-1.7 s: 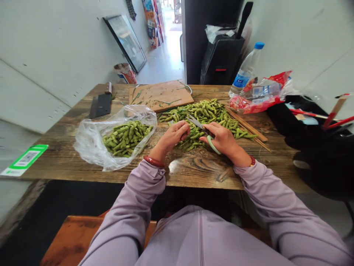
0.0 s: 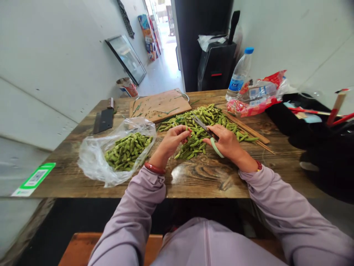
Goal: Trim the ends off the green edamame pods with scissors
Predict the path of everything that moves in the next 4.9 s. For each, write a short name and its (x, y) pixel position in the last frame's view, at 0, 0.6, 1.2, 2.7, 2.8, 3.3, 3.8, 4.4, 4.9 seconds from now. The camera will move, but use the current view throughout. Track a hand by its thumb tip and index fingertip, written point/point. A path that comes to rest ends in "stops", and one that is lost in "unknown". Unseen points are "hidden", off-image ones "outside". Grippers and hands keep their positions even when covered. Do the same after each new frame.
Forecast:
scissors with pale green handles: (210, 134) (210, 134) (208, 134) (203, 139) (204, 139) (207, 135) stops
green edamame pod: (188, 132) (197, 140) (187, 133) (187, 136) (186, 136) (185, 135) (174, 132) hidden hidden
green edamame pod: hidden hidden hidden hidden hidden hidden hidden (186, 138) (180, 133)
left hand: (191, 131)/(191, 132) (198, 141)/(195, 142) (193, 135)/(190, 136) (193, 138)/(191, 141) (190, 136)/(191, 136) (187, 130)/(185, 131) (175, 122)/(175, 128) (187, 140)/(190, 139) (187, 134)/(184, 134)
right hand: (203, 138)/(203, 128) (203, 139)/(203, 129) (202, 142)/(202, 130) (201, 146)/(198, 136) (202, 145)/(199, 134) stops

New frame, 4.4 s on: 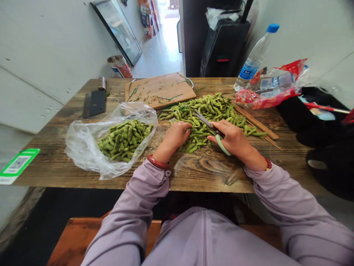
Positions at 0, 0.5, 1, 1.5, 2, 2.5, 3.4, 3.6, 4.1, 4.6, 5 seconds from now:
green edamame pod: (190, 129) (185, 123) (189, 124) (193, 127) (193, 128) (187, 122) (193, 125) (191, 123) (188, 122) hidden hidden
left hand: (190, 132)/(194, 131) (193, 125)/(189, 125) (197, 125)/(193, 125) (203, 129)/(202, 128) (200, 128)/(198, 129) (194, 124)/(188, 121) (201, 127)/(196, 126) (197, 123)/(191, 124) (194, 123)/(193, 124) (195, 129)/(197, 129) (199, 124)/(196, 125)

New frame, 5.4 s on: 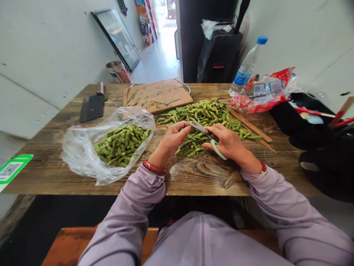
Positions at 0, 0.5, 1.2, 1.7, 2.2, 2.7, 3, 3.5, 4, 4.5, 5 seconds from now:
green edamame pod: (189, 127) (189, 130) (191, 130) (190, 131) (191, 131) (191, 133) (196, 134) (203, 139) (197, 131) (202, 135) (204, 135)
left hand: (195, 128)/(194, 131) (194, 129)/(195, 132) (197, 132)/(196, 136) (197, 132)/(197, 136) (199, 132)/(198, 137) (198, 134)/(195, 140) (201, 136)/(197, 141) (205, 144)/(202, 150) (201, 131)/(197, 136) (206, 137)/(203, 138) (207, 138)/(202, 146)
right hand: (205, 145)/(203, 130) (204, 145)/(202, 134) (203, 147)/(202, 137) (203, 149)/(202, 137) (204, 147)/(202, 138) (204, 147)/(202, 139) (202, 144)/(202, 134) (205, 141)/(201, 132) (204, 142)/(201, 131) (207, 141)/(202, 133) (206, 139)/(203, 129)

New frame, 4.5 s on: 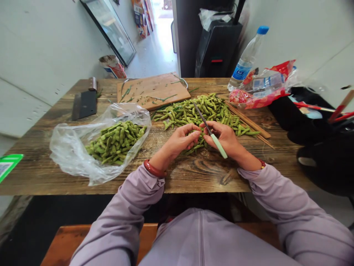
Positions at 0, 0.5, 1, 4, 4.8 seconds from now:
scissors with pale green handles: (210, 131) (211, 130) (206, 132) (212, 125) (219, 159)
clear plastic bag of edamame: (103, 143) (103, 143) (103, 143) (103, 143) (100, 150)
left hand: (204, 134)/(201, 135) (205, 135)/(199, 143) (199, 127)/(198, 132) outside (127, 141)/(132, 138)
right hand: (204, 138)/(199, 130) (203, 136)/(201, 126) (200, 141)/(199, 127) (205, 134)/(207, 120) (211, 163)/(214, 148)

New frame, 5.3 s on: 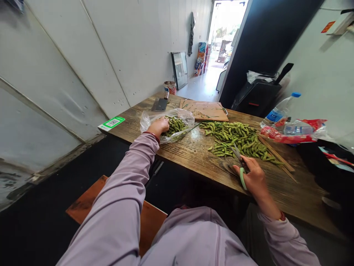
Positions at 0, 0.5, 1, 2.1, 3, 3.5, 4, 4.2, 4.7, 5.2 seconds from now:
scissors with pale green handles: (241, 164) (241, 164) (249, 160) (235, 161) (231, 163) (232, 163) (231, 163) (233, 163) (235, 163) (232, 162)
right hand: (235, 165)/(238, 156) (235, 166)/(237, 157) (240, 161)/(248, 149) (229, 165)/(232, 153) (225, 168)/(228, 154) (227, 168)/(227, 155) (225, 167)/(227, 154) (226, 167)/(227, 155) (230, 166)/(232, 155) (226, 167)/(229, 154)

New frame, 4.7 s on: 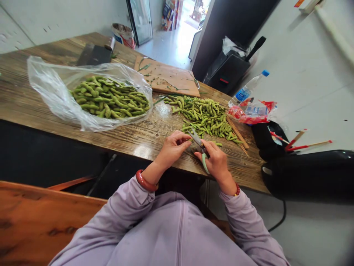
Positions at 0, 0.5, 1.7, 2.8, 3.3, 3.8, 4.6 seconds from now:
scissors with pale green handles: (202, 149) (199, 148) (203, 145) (192, 114) (231, 132) (206, 123) (194, 153)
green edamame pod: (189, 140) (186, 140) (187, 138) (190, 140) (192, 141) (188, 141) (178, 154)
left hand: (192, 142)/(192, 142) (190, 139)/(186, 137) (189, 141)/(188, 140) (191, 141)/(190, 142) (191, 143)/(191, 143) (192, 142)/(191, 141) (177, 157)/(181, 159)
right hand: (196, 153)/(199, 140) (192, 154)/(196, 140) (199, 149)/(202, 138) (187, 119)/(191, 105) (224, 133)/(229, 125) (200, 125)/(205, 113) (189, 158)/(187, 143)

